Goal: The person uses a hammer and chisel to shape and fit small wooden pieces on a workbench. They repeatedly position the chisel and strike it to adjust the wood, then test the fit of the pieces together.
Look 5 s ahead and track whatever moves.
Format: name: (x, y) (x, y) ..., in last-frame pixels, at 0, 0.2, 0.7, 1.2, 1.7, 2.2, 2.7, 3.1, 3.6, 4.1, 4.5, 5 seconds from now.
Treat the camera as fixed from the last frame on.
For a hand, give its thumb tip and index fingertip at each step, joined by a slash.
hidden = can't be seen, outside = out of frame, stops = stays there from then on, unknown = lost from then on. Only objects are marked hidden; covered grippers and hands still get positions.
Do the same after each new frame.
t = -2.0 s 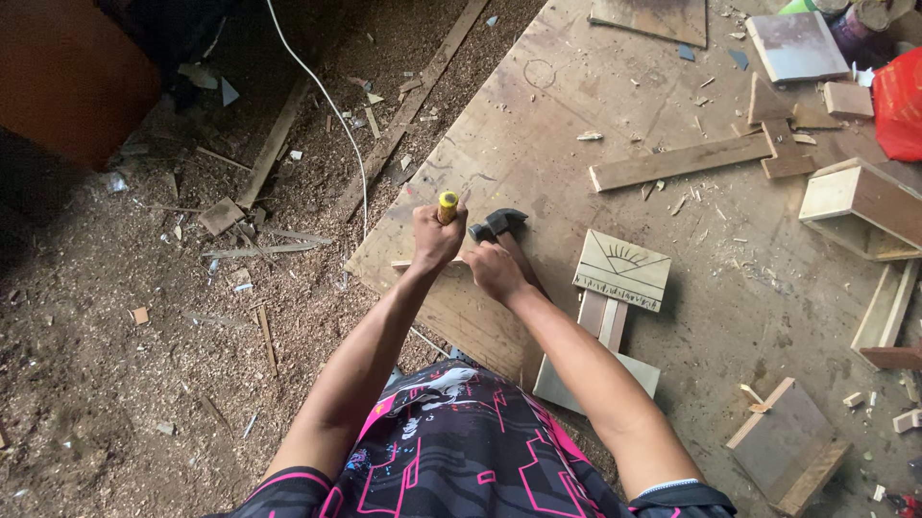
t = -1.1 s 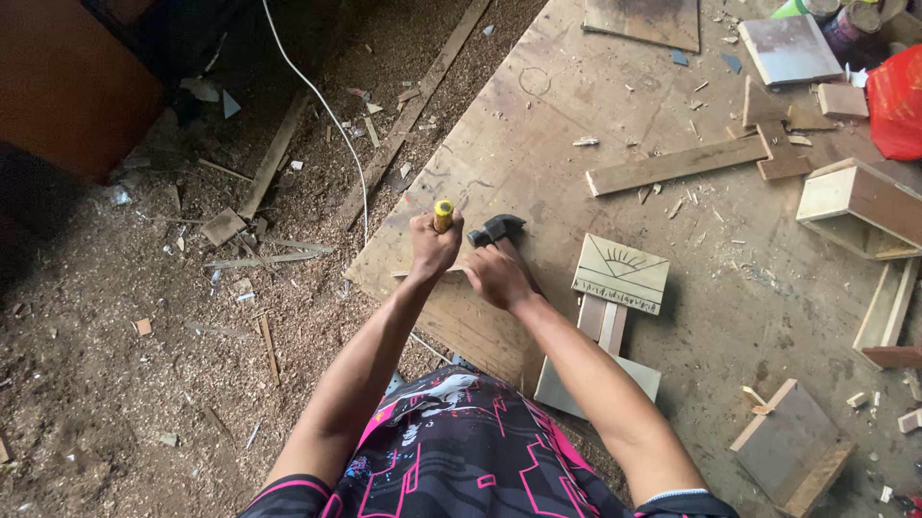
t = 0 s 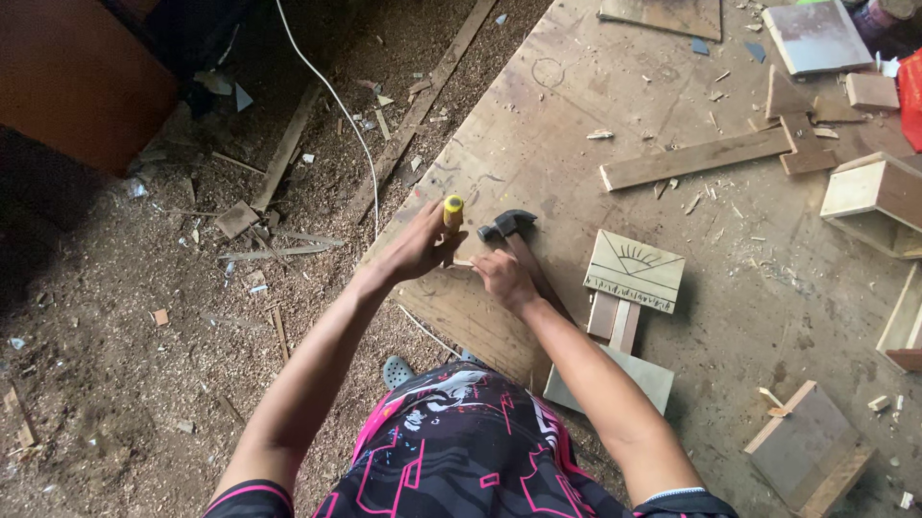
yellow-handled chisel: (452, 224) (449, 225) (455, 224) (455, 223) (457, 227) (454, 234) (456, 238) (456, 238) (453, 238) (451, 241) (452, 243) (456, 247)
claw hammer: (526, 262) (526, 262) (526, 262) (526, 262) (526, 262) (526, 262) (526, 262) (536, 264) (556, 221) (567, 230) (562, 255) (566, 265)
left hand: (459, 238)/(453, 222) (453, 236)/(449, 227) (448, 241)/(453, 223) (450, 238)/(452, 222) (450, 239)/(453, 232) (449, 246)/(450, 237) (447, 250)/(454, 237) (449, 251)/(454, 239) (448, 250)/(453, 240) (450, 246)/(449, 239) (445, 251)/(450, 244) (449, 256)/(454, 243)
right hand: (474, 269)/(470, 260) (474, 268)/(471, 260) (473, 268)/(471, 259) (474, 268)/(471, 260) (471, 271)/(471, 264) (473, 270)/(473, 264) (493, 262)/(492, 249) (511, 252)/(533, 243) (538, 213)/(546, 195) (546, 216)/(562, 190) (529, 243)/(541, 219) (521, 250)/(533, 225)

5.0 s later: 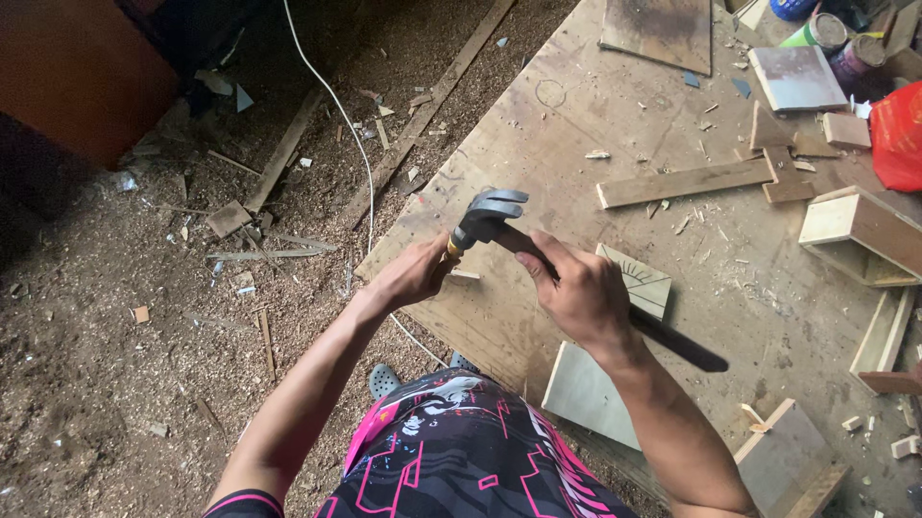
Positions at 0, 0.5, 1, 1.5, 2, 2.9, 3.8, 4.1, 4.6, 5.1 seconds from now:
yellow-handled chisel: (452, 252) (455, 252) (453, 248) (449, 250) (444, 253) (437, 252) (416, 242) (406, 235) (437, 245) (440, 245)
claw hammer: (568, 270) (573, 264) (559, 266) (556, 290) (547, 288) (532, 286) (501, 285) (498, 288) (514, 264) (517, 307)
left hand: (446, 261)/(451, 248) (446, 260)/(448, 252) (448, 259)/(452, 248) (444, 260)/(449, 249) (441, 258)/(453, 238) (436, 259)/(444, 246) (410, 249)/(431, 231) (409, 252)/(423, 238) (436, 257)/(446, 242) (438, 257)/(449, 247)
right hand: (521, 257)/(533, 233) (538, 248)/(547, 218) (531, 254)/(546, 232) (509, 264)/(521, 244) (501, 263)/(514, 242) (506, 273)/(522, 250) (469, 265)/(489, 248) (463, 260)/(474, 245) (494, 248)/(513, 236) (487, 270)/(495, 272)

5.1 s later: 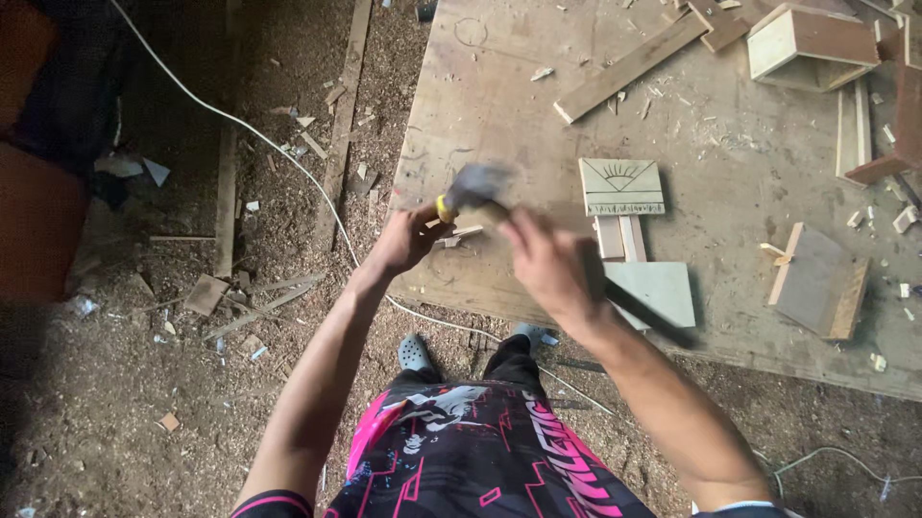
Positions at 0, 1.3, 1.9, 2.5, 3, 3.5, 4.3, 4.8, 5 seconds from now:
yellow-handled chisel: (442, 214) (401, 208) (401, 217) (407, 218) (395, 207) (393, 181) (427, 201) (421, 199) (415, 196)
claw hammer: (547, 248) (526, 236) (526, 236) (526, 236) (526, 236) (535, 244) (524, 212) (526, 237) (517, 217)
thin pinkish wood strip: (460, 235) (439, 270) (443, 251) (447, 253) (440, 256) (427, 224) (437, 231) stops
left hand: (445, 226)/(452, 213) (400, 195)/(389, 189) (389, 180)/(388, 191) (398, 184)/(399, 194) (394, 173)/(391, 186) (410, 162)/(409, 187) (445, 199)/(437, 218) (441, 197)/(434, 216) (436, 195)/(430, 205)
right hand: (508, 225)/(514, 223) (468, 250)/(464, 239) (465, 239)/(454, 215) (464, 239)/(450, 227) (462, 248)/(449, 233) (518, 245)/(544, 230) (501, 212)/(513, 189) (496, 221)/(509, 208) (504, 220)/(519, 223)

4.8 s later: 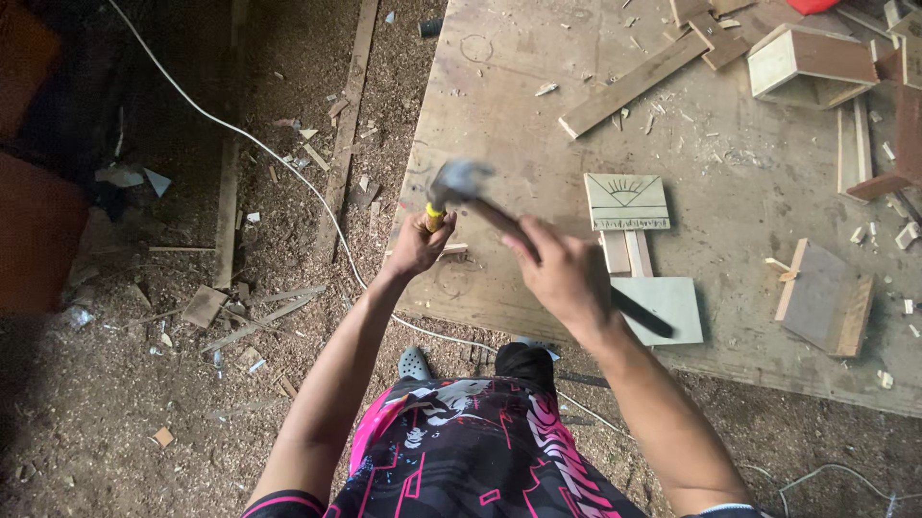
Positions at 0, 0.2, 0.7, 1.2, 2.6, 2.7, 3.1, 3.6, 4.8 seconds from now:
yellow-handled chisel: (434, 220) (429, 216) (382, 213) (411, 244) (399, 249) (409, 241) (468, 249) (514, 253) (502, 205)
claw hammer: (536, 248) (527, 231) (529, 284) (510, 251) (503, 226) (509, 233) (555, 286) (648, 275) (706, 255)
thin pinkish wood strip: (449, 249) (449, 249) (438, 224) hidden (563, 297) stops
wooden stand with sun drawing: (638, 255) (638, 255) (638, 255) (638, 255) (638, 255) (638, 255) (638, 255) (638, 255) (611, 235)
small rectangular wood block: (617, 252) (617, 252) (617, 252) (617, 252) (617, 252) (617, 252) (617, 252) (617, 252) (546, 199)
pale wood offcut: hidden hidden hidden (457, 209) (320, 144) (310, 139) stops
left hand: (453, 218)/(447, 235) (448, 215)/(442, 225) (396, 203)/(396, 207) (381, 258)/(399, 249) (376, 261)/(382, 255) (386, 259)/(392, 246) (454, 286)/(457, 262) (532, 277)/(519, 278) (510, 234)/(488, 226)
right hand: (507, 233)/(519, 221) (515, 234)/(528, 237) (514, 252)/(517, 264) (505, 229)/(511, 235) (500, 241)/(511, 243) (506, 250)/(516, 258) (535, 288)/(543, 297) (616, 276)/(622, 283) (593, 310)/(619, 279)

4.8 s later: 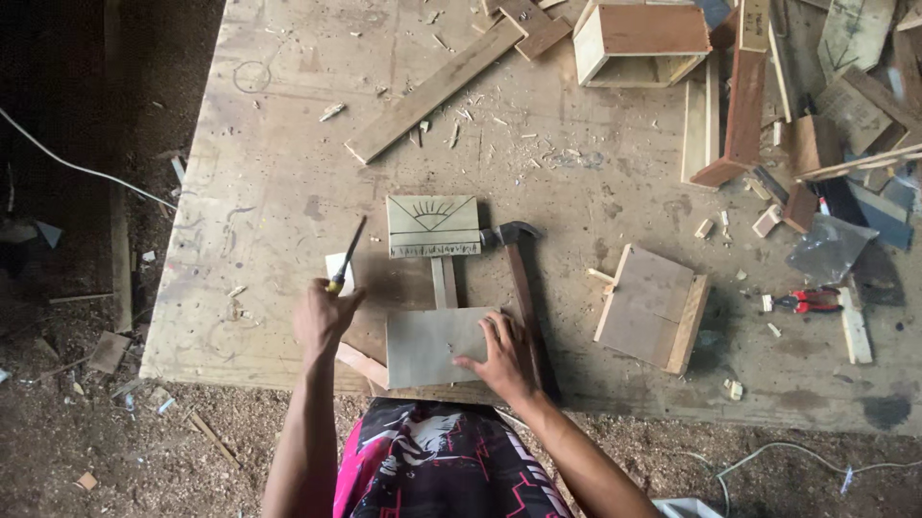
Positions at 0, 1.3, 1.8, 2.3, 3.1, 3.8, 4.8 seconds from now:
yellow-handled chisel: (344, 263) (452, 356) (418, 309) (371, 389) (401, 320) (477, 312) (501, 319)
wooden stand with sun drawing: (444, 285) (429, 282) (392, 201) (403, 187) stops
small rectangular wood block: (340, 273) (460, 394) (451, 342) (421, 395) (423, 325) (437, 302) (437, 302)
square wooden panel with edge strip: (651, 308) (653, 314) (621, 297) (494, 324) (463, 312) stops
clear plastic bag: (828, 249) (828, 249) (828, 249) (828, 249) (828, 249) (828, 249) (842, 229)
left hand: (358, 294)/(334, 288) (443, 378)/(441, 374) (431, 331)/(430, 336) (397, 389)/(396, 396) (418, 337)/(395, 325) (495, 344)/(492, 345) (615, 333)/(607, 339)
right hand: (453, 364)/(483, 320) (663, 335)/(675, 347) (636, 330)/(633, 331) (513, 343)/(525, 340) (511, 362)/(509, 372) (525, 351)/(522, 350) (787, 246)/(783, 253)

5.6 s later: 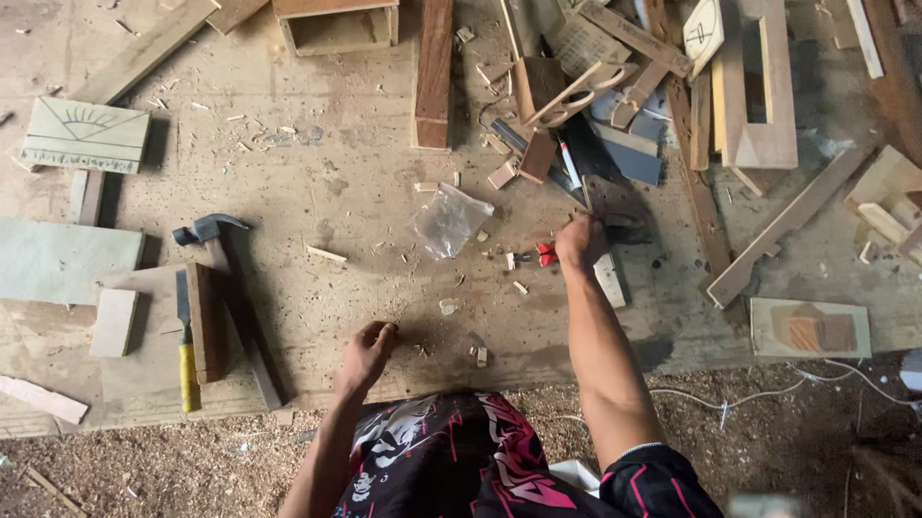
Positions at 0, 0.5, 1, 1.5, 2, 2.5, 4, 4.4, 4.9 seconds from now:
yellow-handled chisel: (186, 342) (186, 342) (186, 342) (186, 342) (186, 342) (201, 333) (277, 279) stops
small rectangular wood block: (114, 322) (114, 322) (114, 322) (114, 322) (114, 322) (114, 322) (114, 322) (142, 334) (155, 356)
small nails: hidden hidden (366, 321) (257, 347) (188, 364) (152, 340) (168, 338) hidden hidden
left hand: (390, 325)/(395, 325) (391, 321)/(396, 322) (362, 323)/(371, 317) (247, 354)/(259, 346) (179, 367)/(196, 358) (145, 345)/(161, 342) (158, 341)/(173, 340) (160, 346)/(174, 346) (143, 281)/(150, 277)
right hand: (566, 223)/(573, 221) (523, 224)/(537, 221) (366, 320)/(370, 322) (265, 355)/(268, 348) (193, 367)/(209, 360) (223, 368)/(246, 366) (208, 321)/(218, 308) (174, 360)/(181, 290) (186, 381)/(240, 305)

